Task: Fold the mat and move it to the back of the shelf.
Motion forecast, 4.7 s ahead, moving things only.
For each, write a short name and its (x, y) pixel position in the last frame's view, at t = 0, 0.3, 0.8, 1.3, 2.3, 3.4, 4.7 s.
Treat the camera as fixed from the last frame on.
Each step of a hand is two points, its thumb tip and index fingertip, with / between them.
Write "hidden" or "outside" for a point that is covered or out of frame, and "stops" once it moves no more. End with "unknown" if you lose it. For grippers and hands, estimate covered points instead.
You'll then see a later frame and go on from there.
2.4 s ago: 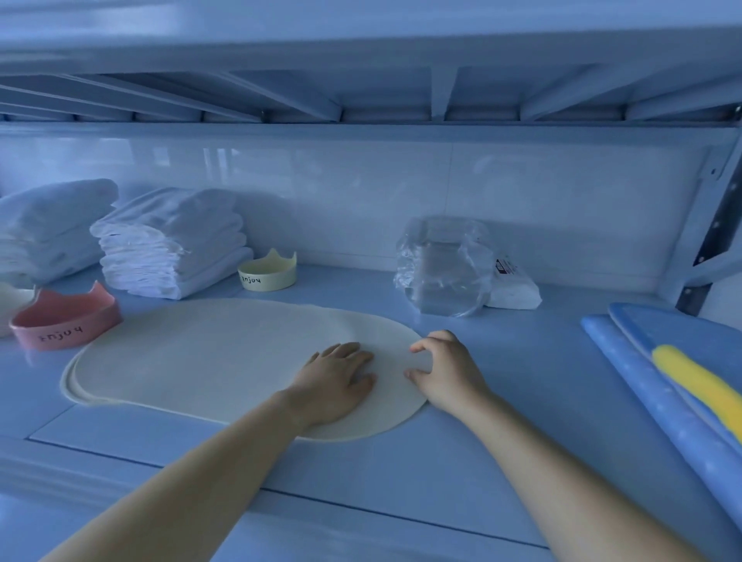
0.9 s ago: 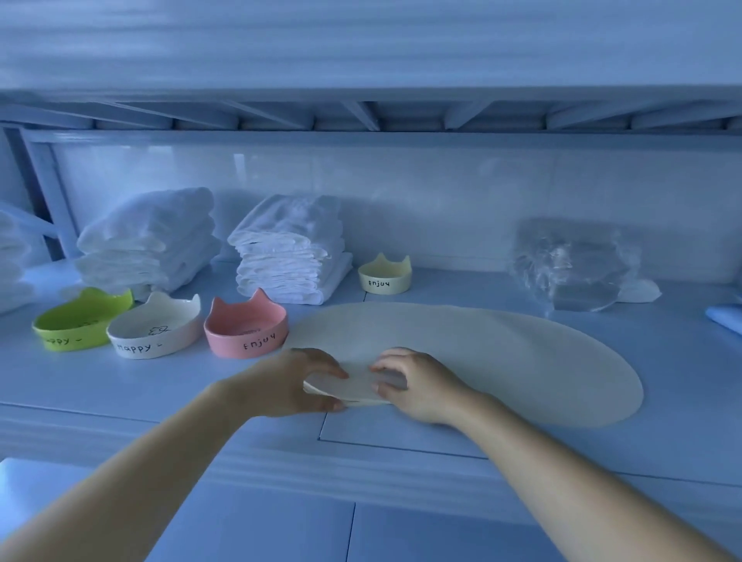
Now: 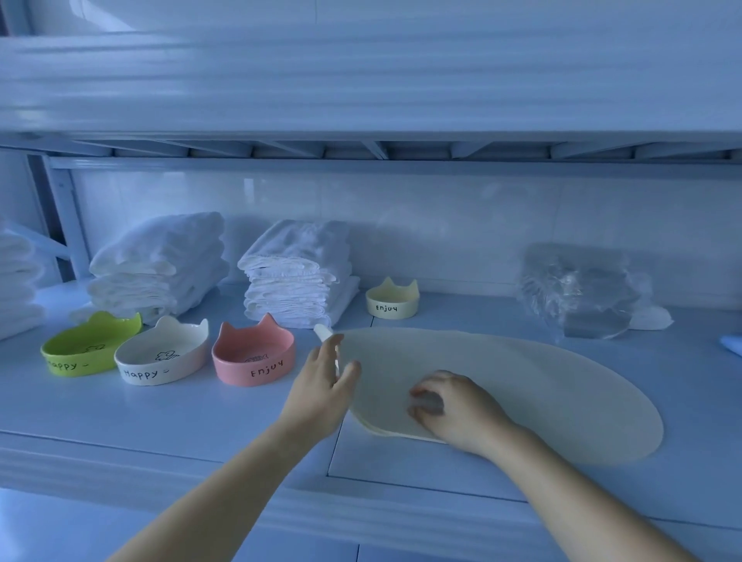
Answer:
beige oval mat: (499, 388) (513, 386) (522, 391) (553, 387) (548, 393) (562, 390) (556, 391)
left hand: (357, 360)/(347, 333) (390, 380)/(398, 324) (454, 398)/(479, 363) (542, 370)/(536, 365) (501, 393)/(481, 354) (510, 390)/(501, 369) (498, 393)/(468, 360)
right hand: (408, 406)/(409, 391) (439, 382)/(437, 341) (533, 376)/(505, 371) (628, 401)/(592, 394) (603, 407)/(593, 399) (618, 406)/(616, 395) (628, 404)/(610, 355)

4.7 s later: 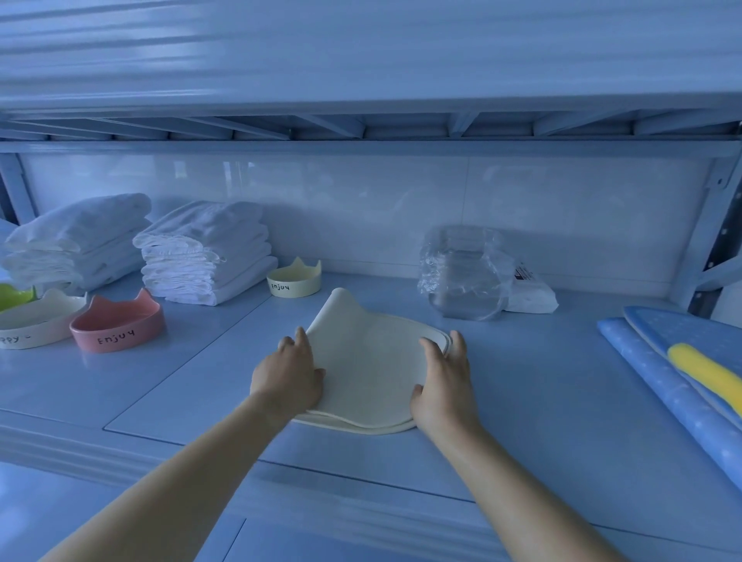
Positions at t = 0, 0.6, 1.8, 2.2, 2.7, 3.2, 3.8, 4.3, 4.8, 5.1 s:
beige oval mat: (369, 366) (358, 357) (342, 344) (333, 327) (340, 306) (354, 282) (361, 294) (352, 290) stops
left hand: (317, 367)/(299, 336) (321, 340)/(328, 303) (294, 328)/(290, 304) (290, 310)/(299, 282) (300, 291)/(309, 267) (322, 273)/(327, 250) (342, 306)/(343, 290) (325, 319)/(332, 304) (327, 301)/(329, 304) (328, 316)/(338, 303)
right hand: (427, 380)/(424, 333) (412, 369)/(416, 319) (397, 353)/(403, 342) (388, 323)/(383, 307) (389, 301)/(383, 283) (397, 276)/(387, 262) (389, 297)/(390, 293) (382, 311)/(376, 298) (368, 315)/(368, 303) (373, 313)/(364, 316)

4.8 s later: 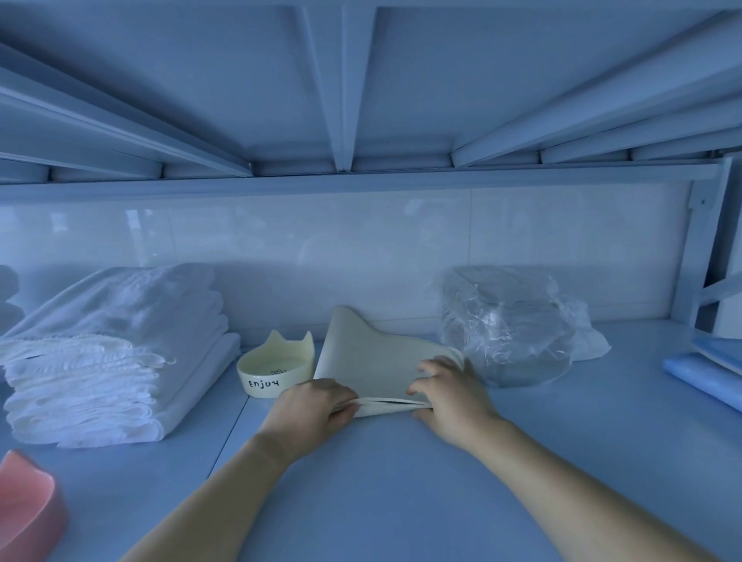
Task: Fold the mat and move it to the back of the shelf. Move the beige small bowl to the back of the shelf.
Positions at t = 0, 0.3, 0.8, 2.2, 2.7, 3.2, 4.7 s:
small beige cat-ear bowl: (276, 366) (276, 366) (276, 366) (276, 366) (276, 366) (276, 364) (451, 384)
left hand: (354, 399)/(353, 401) (358, 421)/(365, 396) (363, 394)/(369, 379) (369, 402)/(377, 390) (355, 384)/(356, 374) (281, 388)/(278, 365) (433, 429)/(434, 407)
right hand: (412, 407)/(404, 388) (423, 404)/(408, 409) (452, 393)/(413, 379) (401, 406)/(396, 405) (383, 414)/(389, 391) (379, 414)/(376, 394) (498, 416)/(491, 388)

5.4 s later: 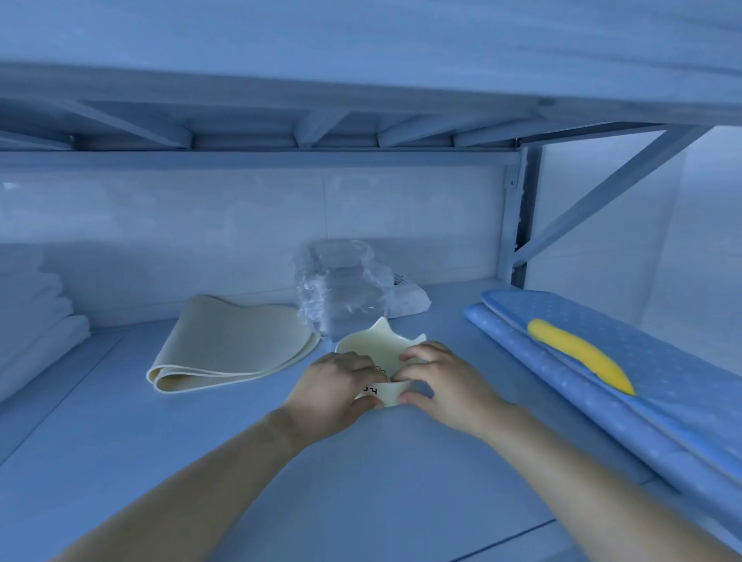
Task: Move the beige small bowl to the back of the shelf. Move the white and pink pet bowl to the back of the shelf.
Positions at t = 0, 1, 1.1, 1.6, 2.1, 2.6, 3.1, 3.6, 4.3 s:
small beige cat-ear bowl: (380, 364) (409, 352) (407, 351) (419, 347) (428, 339) (429, 341) (429, 339) (422, 351) (422, 351)
left hand: (375, 408)/(384, 389) (393, 379)/(373, 336) (391, 381)/(367, 335) (386, 375)/(384, 342) (387, 382)/(393, 342) (384, 381)/(390, 348) (378, 379)/(385, 359) (269, 402)/(278, 379) outside
right hand: (396, 393)/(390, 377) (411, 376)/(415, 364) (397, 376)/(409, 368) (407, 377)/(425, 371) (433, 357)/(432, 358) (428, 361)/(433, 359) (416, 355)/(417, 341) (307, 393)/(299, 377) outside

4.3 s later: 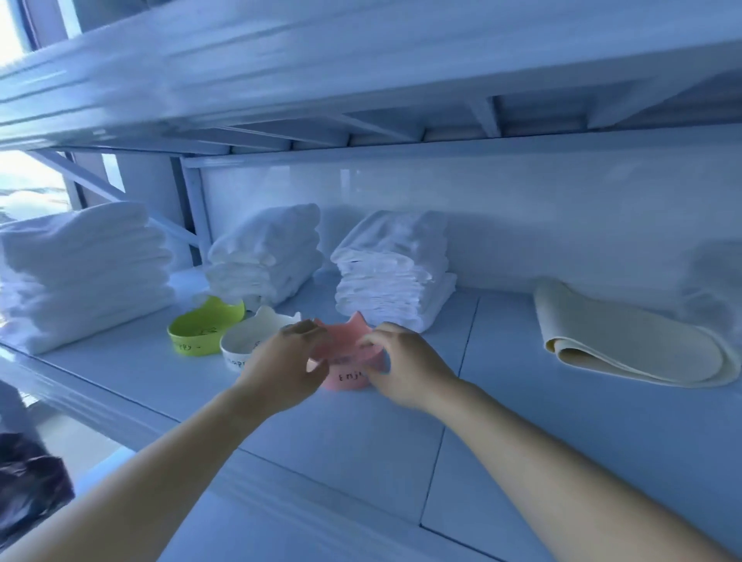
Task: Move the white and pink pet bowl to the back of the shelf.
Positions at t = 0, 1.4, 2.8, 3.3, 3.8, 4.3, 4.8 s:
pink cat-ear bowl: (347, 353) (479, 359) outside outside outside outside outside
white cat-ear bowl: (257, 340) (395, 325) outside outside outside outside outside
left hand: (324, 358)/(337, 339) (408, 354)/(416, 335) outside outside outside outside outside
right hand: (365, 365)/(352, 347) (488, 373)/(483, 362) outside outside outside outside outside

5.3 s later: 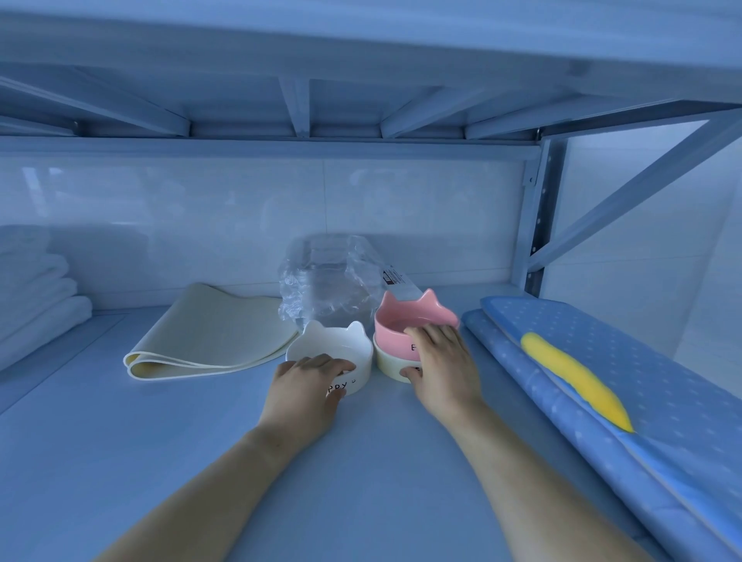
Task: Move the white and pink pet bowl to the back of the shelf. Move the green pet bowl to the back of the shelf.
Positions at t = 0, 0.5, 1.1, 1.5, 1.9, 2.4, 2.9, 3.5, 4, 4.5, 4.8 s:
green cat-ear bowl: outside outside outside outside outside outside outside outside (28, 357) (271, 345) (309, 350)
left hand: (340, 382)/(351, 359) (343, 390)/(347, 372) (270, 374)/(272, 358) (104, 418)/(119, 405) outside outside outside outside (31, 398)/(59, 374) (275, 398)/(283, 366) (301, 395)/(308, 375)
right hand: (402, 368)/(407, 336) (404, 375)/(400, 338) (305, 376)/(301, 350) (123, 410)/(125, 381) outside outside outside outside (71, 408)/(92, 371) (305, 381)/(313, 359) (340, 380)/(347, 348)

